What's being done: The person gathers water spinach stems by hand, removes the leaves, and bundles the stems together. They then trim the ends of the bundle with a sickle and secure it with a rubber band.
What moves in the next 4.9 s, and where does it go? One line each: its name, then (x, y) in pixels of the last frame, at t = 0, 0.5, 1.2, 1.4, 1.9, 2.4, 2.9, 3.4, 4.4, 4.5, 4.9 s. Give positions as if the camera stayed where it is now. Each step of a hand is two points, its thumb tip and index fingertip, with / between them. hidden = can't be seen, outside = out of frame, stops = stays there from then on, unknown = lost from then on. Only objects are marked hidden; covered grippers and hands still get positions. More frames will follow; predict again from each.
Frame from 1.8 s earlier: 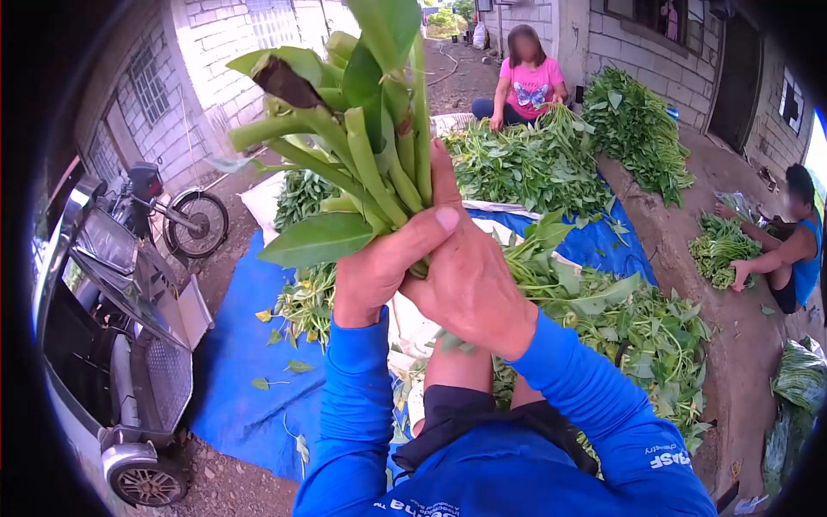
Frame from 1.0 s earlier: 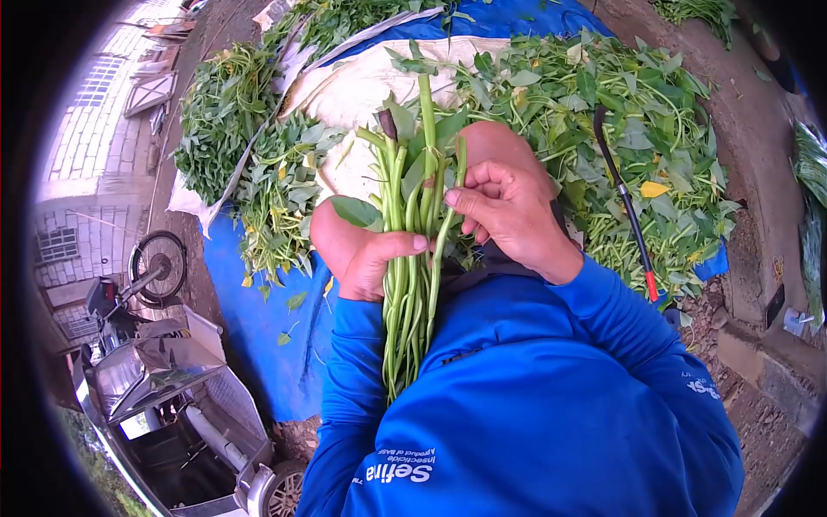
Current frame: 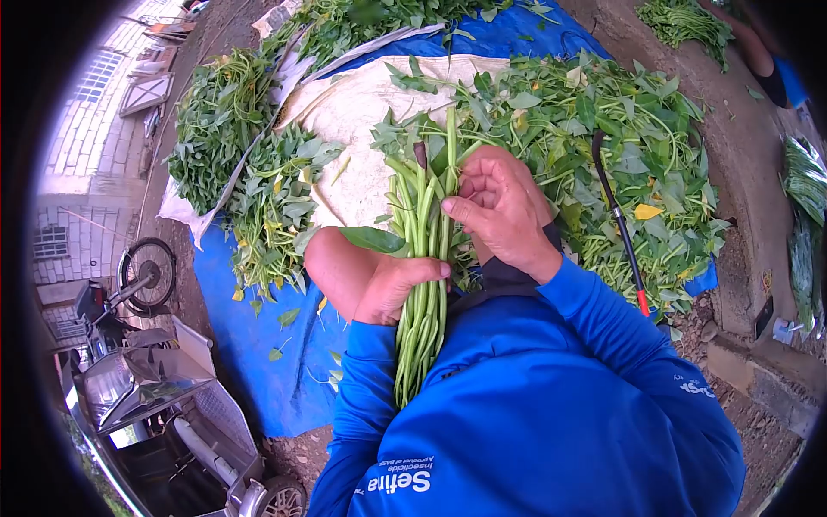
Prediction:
bundle of water spinach stems: (424, 278) (437, 276) (397, 272) (446, 270) (437, 273) (291, 338) (107, 279) (335, 336) (521, 268) (515, 271) (482, 249)
sickle with black and red handle: (619, 213) (619, 213) (619, 213) (619, 213) (619, 213) (629, 209) (613, 210) (644, 206) (613, 230) (608, 219) (636, 188)
left hand: (447, 266)/(448, 238) (460, 289)/(465, 254) (426, 276)/(431, 239) (467, 295)/(475, 258) (473, 277)/(453, 215) (267, 295)/(254, 255) unknown
right hand: (450, 200)/(457, 176) (491, 222)/(457, 183) (493, 140)/(524, 96) (445, 220)/(446, 149) (430, 201)/(426, 148) (606, 179)/(607, 180) (609, 206)/(622, 205) (637, 213)/(641, 198) (599, 234)/(601, 212) (600, 218)/(602, 199) (630, 202)/(629, 184)

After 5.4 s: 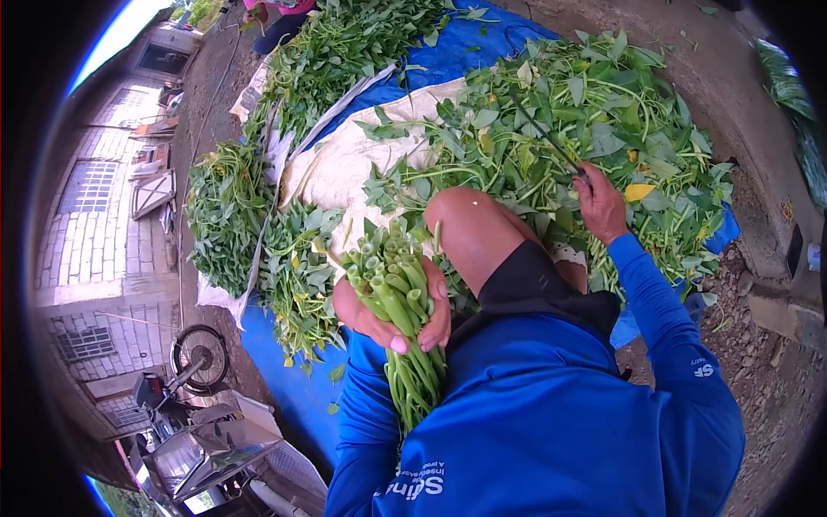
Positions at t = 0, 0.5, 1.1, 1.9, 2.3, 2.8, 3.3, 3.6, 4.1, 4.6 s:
bundle of water spinach stems: (404, 330) (447, 309) (425, 324) (421, 316) (387, 365) (393, 381) (373, 330) (373, 333) (364, 350) (393, 321)
sickle with black and red handle: (581, 174) (617, 183) stops
left hand: (394, 357)/(443, 290) (479, 280)/(479, 254) (454, 310)/(450, 290) (444, 306)/(442, 278) (405, 360)/(430, 312) (397, 355)/(384, 319) (380, 333)/(381, 317) (358, 313)/(374, 286) (344, 325)/(358, 290) (403, 319)/(411, 274)
right hand: (578, 180)/(582, 163) (441, 232)/(441, 162) (428, 188)/(412, 150) (469, 181)/(445, 118) (392, 282)/(380, 276) (364, 309)/(359, 300) (423, 263)/(396, 187) (429, 284)/(421, 274) (363, 323)/(367, 313) (415, 279)/(402, 266)

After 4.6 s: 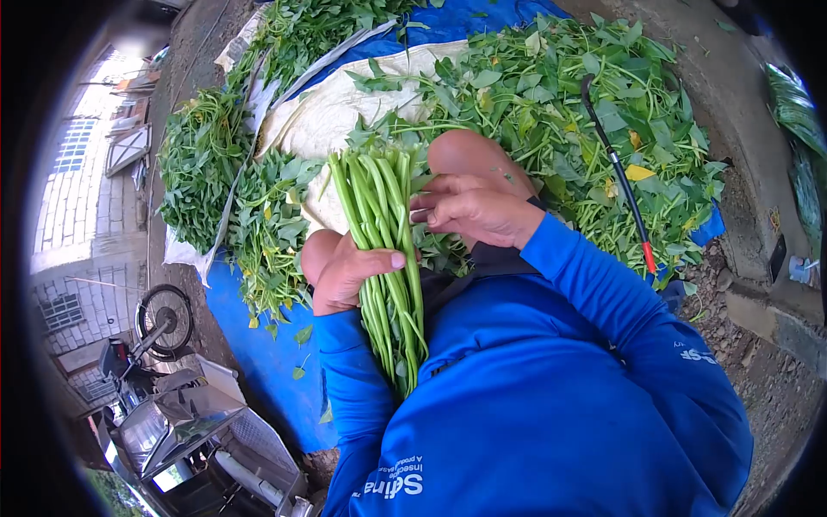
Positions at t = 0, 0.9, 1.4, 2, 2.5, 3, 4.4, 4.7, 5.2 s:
bundle of water spinach stems: (385, 265) (457, 273) (344, 172) (423, 191) (489, 210) (490, 273) (485, 259) stops
yellow rubber band: hidden hidden hidden hidden hidden hidden (572, 183) (553, 193) hidden
left hand: (401, 259)/(409, 213) (478, 253)/(474, 225) (352, 241)/(358, 223) (452, 216)/(450, 214) (508, 219)/(502, 213) (514, 289)/(513, 260) (511, 269)/(513, 246) stops
right hand: (414, 218)/(397, 206) (476, 201)/(480, 167) (767, 213)/(767, 211) (793, 210)/(795, 211) (650, 210)/(633, 194) (535, 212)/(521, 184) (577, 164)/(531, 161) (558, 202)/(542, 200) (638, 126)/(659, 133)

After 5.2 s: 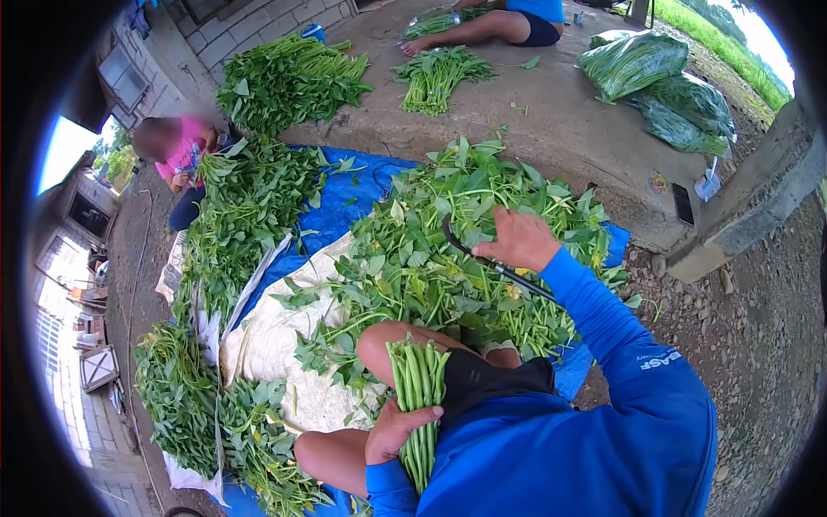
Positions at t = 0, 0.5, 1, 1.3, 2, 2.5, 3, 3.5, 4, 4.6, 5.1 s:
bundle of water spinach stems: (420, 416) (414, 414) (419, 408) (422, 405) (456, 399) (446, 398) (458, 389) (469, 360) (470, 353) (459, 369) (445, 397)
yellow rubber band: hidden hidden hidden hidden (446, 354) (413, 359) (436, 359) (446, 337) (444, 333) (437, 339) (430, 352)
left hand: (440, 414)/(435, 398) (434, 400)/(419, 384) (369, 362)/(392, 354) (366, 350)/(411, 341) (439, 365)/(430, 369) (435, 358)/(429, 378) (441, 355)/(433, 378) (449, 332)/(438, 351) (448, 327)/(438, 347) (441, 336)/(432, 357) (435, 351)/(438, 365)
right hand: (479, 254)/(501, 242) (397, 388)/(387, 370) (403, 395)/(387, 362) (414, 391)/(398, 343) (481, 349)/(466, 350) (556, 327)/(520, 308) (611, 239)/(610, 239) (648, 176)/(668, 171) (657, 175)/(663, 173) (604, 218)/(598, 211) (456, 364)/(462, 357)

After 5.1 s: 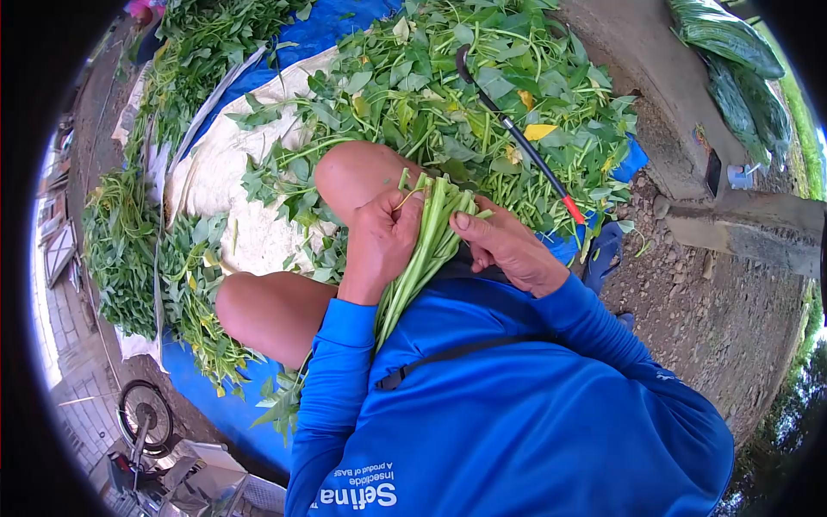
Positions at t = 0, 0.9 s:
bundle of water spinach stems: (416, 265) (383, 272)
yellow rubber band: (408, 196) (360, 189)
left hand: (416, 197)/(415, 217) (422, 265)/(388, 215)
right hand: (448, 225)/(449, 214) (412, 226)/(402, 172)

